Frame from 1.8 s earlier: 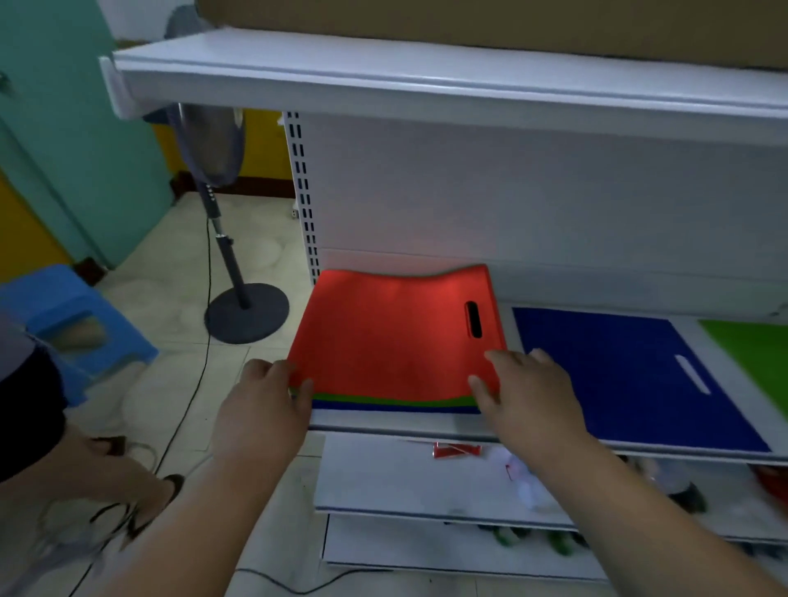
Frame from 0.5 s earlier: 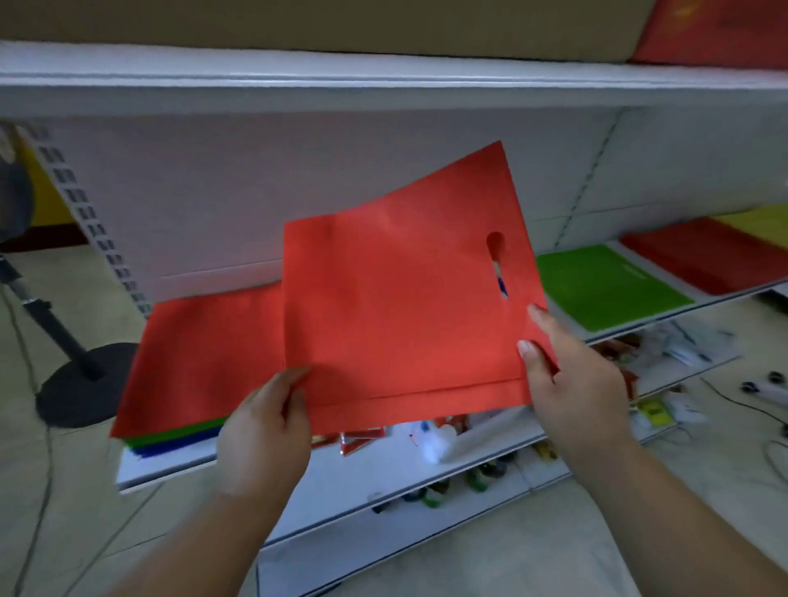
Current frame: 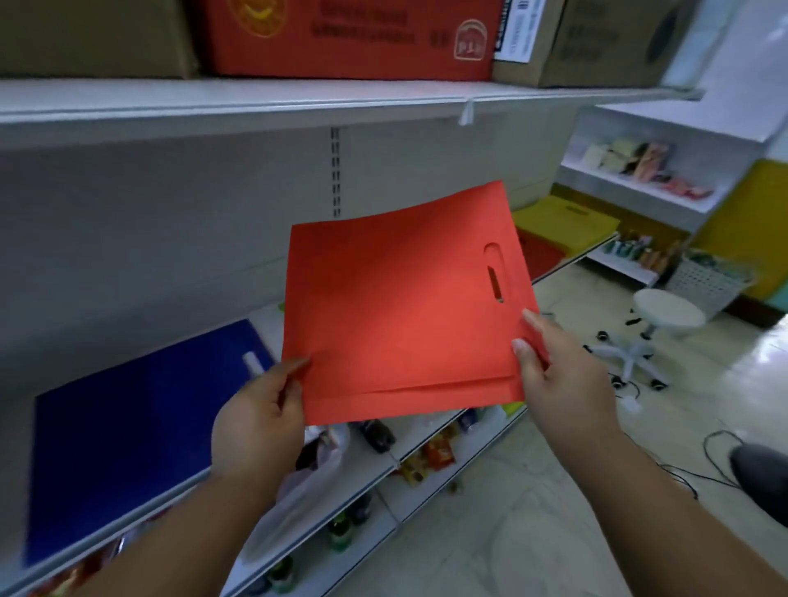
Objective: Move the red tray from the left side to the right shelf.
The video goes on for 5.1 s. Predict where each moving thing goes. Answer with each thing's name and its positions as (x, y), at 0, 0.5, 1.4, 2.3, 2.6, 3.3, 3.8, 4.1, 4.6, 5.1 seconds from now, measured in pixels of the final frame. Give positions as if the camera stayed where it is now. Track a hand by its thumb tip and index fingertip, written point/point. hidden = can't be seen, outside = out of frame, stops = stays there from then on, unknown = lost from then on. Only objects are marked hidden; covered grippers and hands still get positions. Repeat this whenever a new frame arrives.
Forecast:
red fabric bag: (406, 310) (518, 237) (501, 252) (479, 263) stops
red fabric bag: outside outside outside outside outside outside outside outside outside (98, 393)
left hand: (290, 381)/(304, 355) (440, 261)/(448, 252) (489, 278)/(480, 279) (346, 466)/(319, 470) outside outside outside outside outside outside
right hand: (519, 342)/(524, 311) (595, 258)/(599, 242) (542, 246)/(544, 250) (382, 331)/(365, 312) (134, 447)/(104, 401) outside outside outside outside (185, 444)/(189, 387)

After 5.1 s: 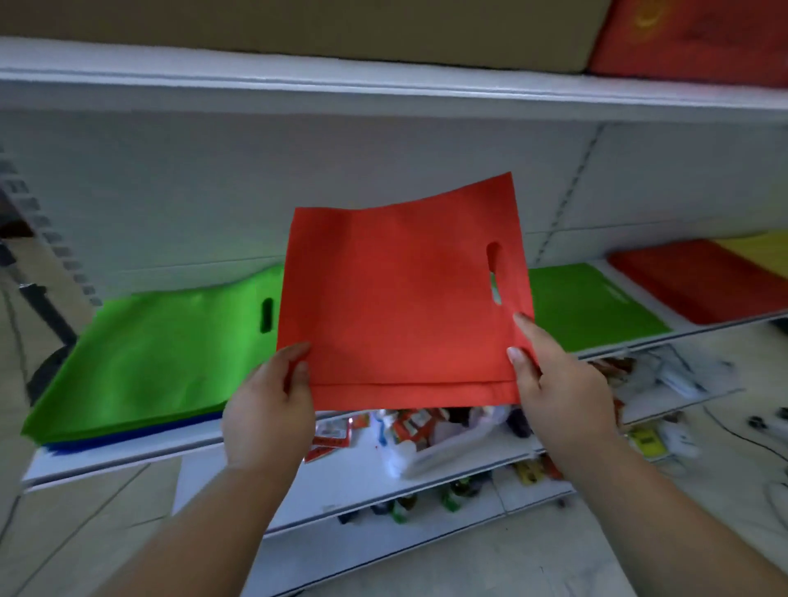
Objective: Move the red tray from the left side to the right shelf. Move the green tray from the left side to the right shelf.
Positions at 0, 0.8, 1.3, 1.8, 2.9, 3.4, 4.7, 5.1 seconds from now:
red fabric bag: (404, 302) (773, 274) (711, 260) (706, 283) hidden hidden hidden hidden
green fabric bag: (166, 357) (166, 357) (166, 357) (166, 357) (166, 357) (166, 357) (188, 375) (211, 396)
left hand: (301, 366)/(306, 343) (694, 272)/(697, 262) (690, 274)/(686, 266) (712, 301)/(701, 301) (489, 483)/(466, 472) (213, 479)/(191, 478) outside (5, 474)/(30, 454)
right hand: (513, 349)/(515, 310) outside outside (784, 280)/(777, 281) (529, 341)/(497, 300) (274, 325)/(261, 285) (238, 393)/(269, 383) (254, 402)/(259, 358)

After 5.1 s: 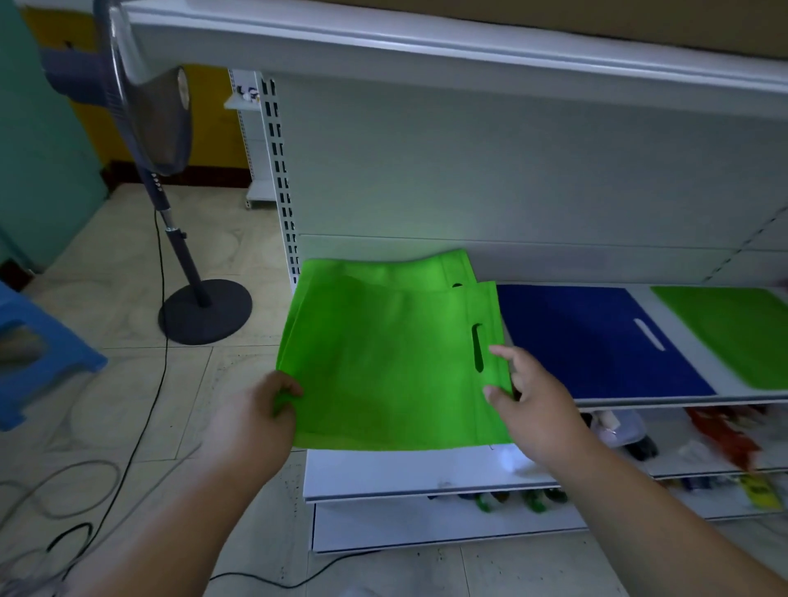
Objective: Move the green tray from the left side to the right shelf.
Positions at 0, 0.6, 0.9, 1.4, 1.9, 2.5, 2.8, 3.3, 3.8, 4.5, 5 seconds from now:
green fabric bag: (394, 366) (691, 342) outside (765, 322) (723, 342) (722, 329) stops
green fabric bag: (394, 270) (394, 270) (394, 270) (394, 270) (394, 270) (394, 270) (394, 270) (394, 270) (381, 323) (373, 335) (406, 324)
left hand: (278, 407)/(298, 394) (618, 380)/(631, 355) (745, 364)/(756, 344) (762, 336)/(758, 329) (770, 371)/(748, 361) (744, 393)/(725, 377) (615, 462)/(600, 442) (405, 465)/(391, 444) (307, 393)/(301, 368) (260, 366)/(265, 364) (300, 374)/(323, 361)
right hand: (485, 386)/(487, 343) outside outside outside outside outside (745, 361)/(708, 320) (520, 323)/(509, 293) (464, 337)/(482, 324) (473, 354)/(490, 356) (515, 351)/(515, 313)

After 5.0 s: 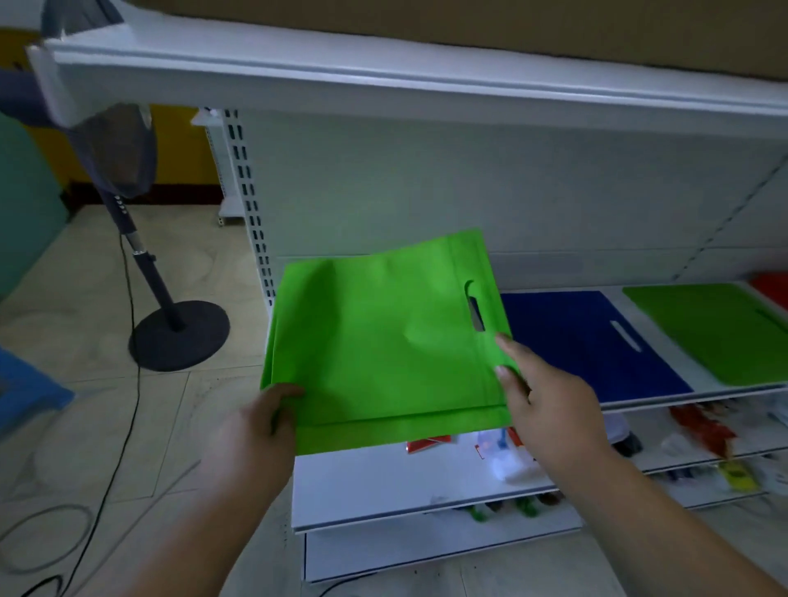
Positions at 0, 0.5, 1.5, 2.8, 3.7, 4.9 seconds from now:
green fabric bag: (388, 345) (705, 335) (712, 332) (716, 326) stops
green fabric bag: hidden (382, 340) (382, 340) (382, 340) (382, 340) (374, 364)
left hand: (279, 407)/(303, 391) (637, 371)/(649, 352) (726, 352)/(713, 345) (615, 443)/(586, 429) (318, 426)/(286, 402) (264, 422)/(284, 412)
right hand: (499, 367)/(496, 329) outside outside (736, 336)/(704, 297) (459, 315)/(464, 285) (468, 398)/(473, 351)

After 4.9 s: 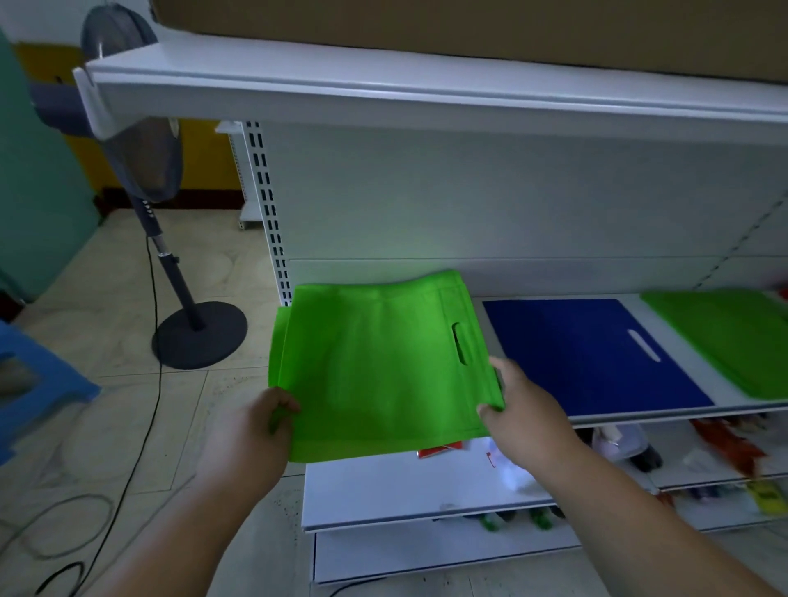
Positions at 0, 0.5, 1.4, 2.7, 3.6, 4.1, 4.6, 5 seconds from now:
green fabric bag: (384, 367) (549, 318) (693, 316) (630, 353) hidden hidden (733, 344) (733, 344)
green fabric bag: hidden (349, 334) (349, 334) (349, 334) (349, 334) (349, 334) (367, 356) (371, 366)
left hand: (276, 419)/(295, 410) (513, 387)/(517, 363) (743, 328)/(740, 314) (767, 371)/(748, 363) (447, 490)/(422, 475) (308, 430)/(285, 403) (264, 398)/(269, 400) (264, 421)/(279, 405)
right hand: (477, 402)/(483, 356) (766, 391)/(769, 346) outside outside (547, 345)/(527, 310) (464, 341)/(474, 325) (455, 379)/(463, 369) (463, 395)/(468, 356)

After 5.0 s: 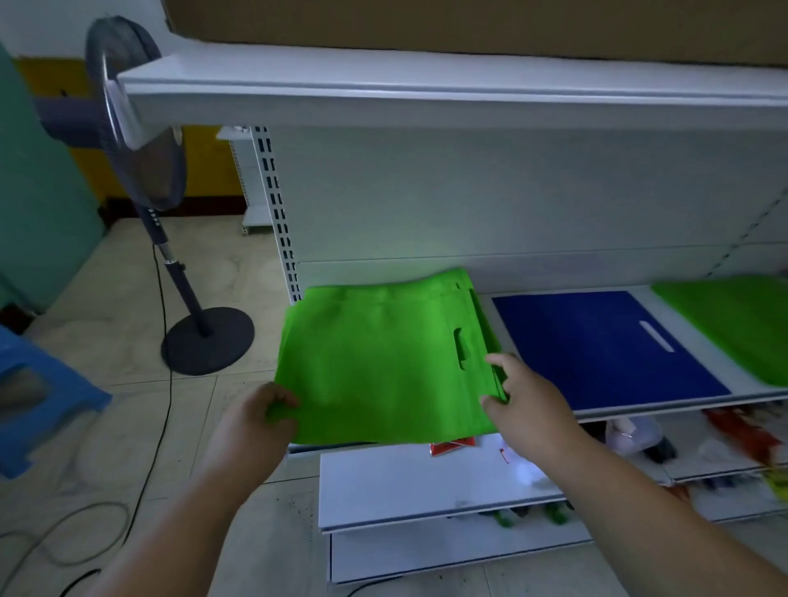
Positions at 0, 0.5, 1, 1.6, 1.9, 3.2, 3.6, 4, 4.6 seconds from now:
green fabric bag: (384, 366) (527, 327) (773, 327) (751, 307) (741, 332) (731, 322) stops
green fabric bag: hidden (341, 325) (341, 325) (341, 325) (341, 325) (341, 325) (341, 325) (341, 325) (375, 352)
left hand: (283, 423)/(298, 407) (462, 384)/(476, 359) (756, 360)/(763, 339) (763, 318)/(758, 311) (778, 351)/(764, 345) (586, 520)/(566, 505) (417, 482)/(405, 471) (334, 421)/(314, 399) (280, 391)/(285, 385)
right hand: (479, 391)/(482, 352) (705, 382)/(700, 344) outside outside outside (699, 361)/(659, 316) (517, 315)/(504, 284) (481, 327)/(483, 301) (471, 375)/(480, 369)

